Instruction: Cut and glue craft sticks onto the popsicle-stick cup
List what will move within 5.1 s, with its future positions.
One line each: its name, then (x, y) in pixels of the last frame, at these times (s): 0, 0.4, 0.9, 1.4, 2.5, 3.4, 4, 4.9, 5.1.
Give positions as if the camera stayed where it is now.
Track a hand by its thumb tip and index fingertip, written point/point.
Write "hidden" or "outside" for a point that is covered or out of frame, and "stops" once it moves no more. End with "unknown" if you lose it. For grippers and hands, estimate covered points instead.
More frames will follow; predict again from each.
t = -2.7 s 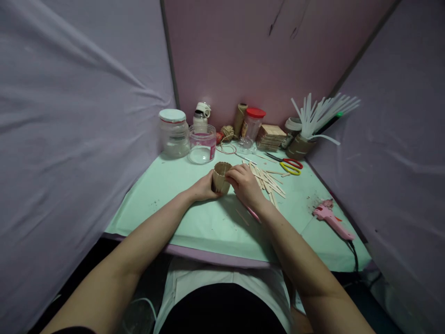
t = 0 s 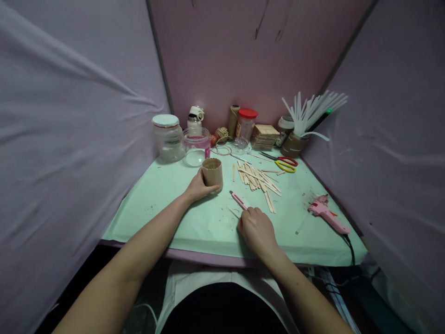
popsicle-stick cup: (212, 173) (213, 174) (218, 175) (217, 175) (218, 176) (219, 176) (221, 178) (218, 176) (217, 176)
thin cut wooden stick: (234, 213) (233, 187) (220, 176) (221, 175) (222, 177) hidden hidden hidden hidden
left hand: (219, 188)/(210, 168) (221, 185)/(211, 165) (223, 188)/(214, 169) (225, 184)/(214, 171) (225, 184)/(214, 173) (224, 181)/(216, 172) (224, 184)/(219, 172) (220, 179)/(215, 168) (224, 184)/(214, 171)
right hand: (247, 218)/(244, 222) (237, 193)/(236, 197) (229, 189)/(222, 181) (228, 189)/(223, 180) (228, 189)/(223, 179) (227, 191)/(222, 177) (226, 192)/(223, 178) (225, 192)/(225, 188) (227, 188)/(225, 190)

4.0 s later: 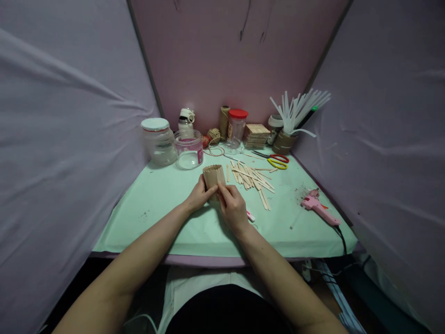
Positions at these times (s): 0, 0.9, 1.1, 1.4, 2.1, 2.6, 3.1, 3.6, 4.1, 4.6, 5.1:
right hand: (220, 193)/(216, 180) (219, 193)/(218, 190) (221, 189)/(219, 191) (222, 190)/(221, 194) (224, 190)/(224, 193) (222, 192)/(221, 195) (222, 192)/(221, 196) (219, 192)/(219, 196) (218, 195)/(213, 186) stops

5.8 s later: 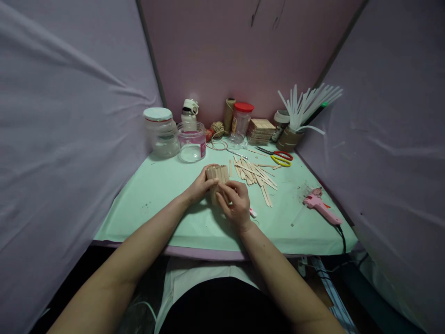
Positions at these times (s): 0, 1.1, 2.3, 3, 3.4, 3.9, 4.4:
popsicle-stick cup: (218, 180) (209, 173) (198, 169) (196, 169) (202, 169) (145, 155) (195, 161)
thin cut wooden stick: hidden (231, 178) (233, 177) (237, 178) (232, 166) (396, 159) (249, 167)
left hand: (218, 179)/(216, 165) (208, 169)/(202, 154) (206, 177)/(197, 155) (193, 163)/(198, 160) (213, 181)/(198, 158) (159, 149)/(135, 154) (204, 169)/(189, 155)
right hand: (221, 194)/(219, 183) (230, 184)/(229, 187) (232, 185)/(232, 185) (234, 185)/(234, 185) (227, 179)/(227, 180) (349, 163)/(354, 169) (253, 170)/(251, 172)

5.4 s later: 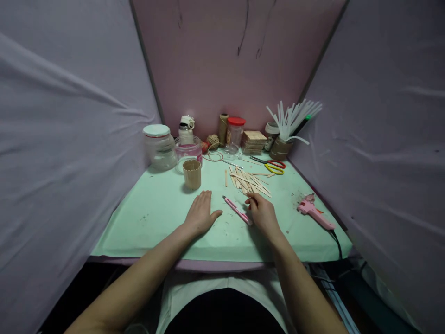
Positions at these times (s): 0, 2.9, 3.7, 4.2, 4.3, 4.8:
pink utility knife: (237, 210) (241, 164) (245, 166) (255, 165) (257, 165) (248, 163)
bunch of wooden craft sticks: (248, 182) (251, 172) (260, 180) (268, 181) (270, 181) (269, 177)
left hand: (219, 210)/(211, 192) (241, 169)/(242, 169) (248, 170)/(247, 167) unknown
right hand: (252, 198)/(246, 194) (245, 191)/(239, 179) (252, 163)/(249, 164) (255, 156)/(254, 158) (259, 152)/(259, 153) (259, 155)/(262, 156)

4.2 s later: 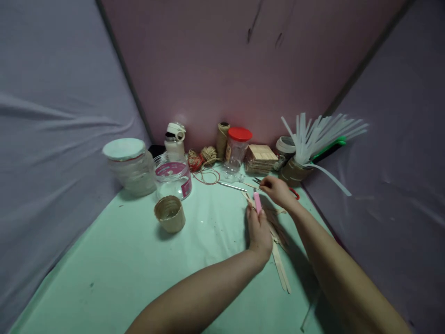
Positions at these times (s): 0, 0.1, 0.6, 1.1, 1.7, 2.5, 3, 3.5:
popsicle-stick cup: (170, 214) (170, 214) (170, 214) (170, 214) (171, 215) (171, 216) (172, 217) (188, 218)
pink utility knife: (261, 203) (263, 202) (251, 199) (223, 204) (218, 216) stops
bunch of wooden craft sticks: (278, 226) (280, 227) (278, 216) stops
right hand: (261, 187)/(260, 188) (267, 184)/(268, 185) (268, 201)/(272, 200) (233, 218)/(229, 218) (234, 213)/(231, 213) (233, 215)/(230, 212) (212, 221)/(208, 213) (218, 217)/(215, 206)

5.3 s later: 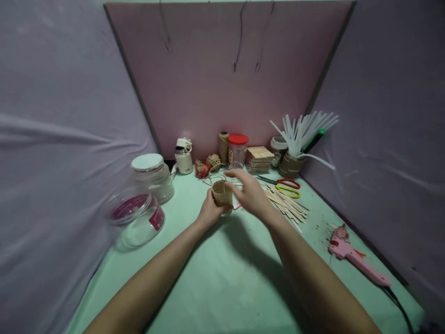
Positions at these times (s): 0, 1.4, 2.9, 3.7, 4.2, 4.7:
bunch of wooden craft sticks: (286, 204) (286, 204) (286, 204) (279, 198) (276, 189) (266, 204)
right hand: (227, 184)/(222, 178) (243, 208)/(238, 210) (245, 189)/(252, 197) (283, 198)/(289, 198) (274, 199)/(273, 194) (286, 206)/(282, 197)

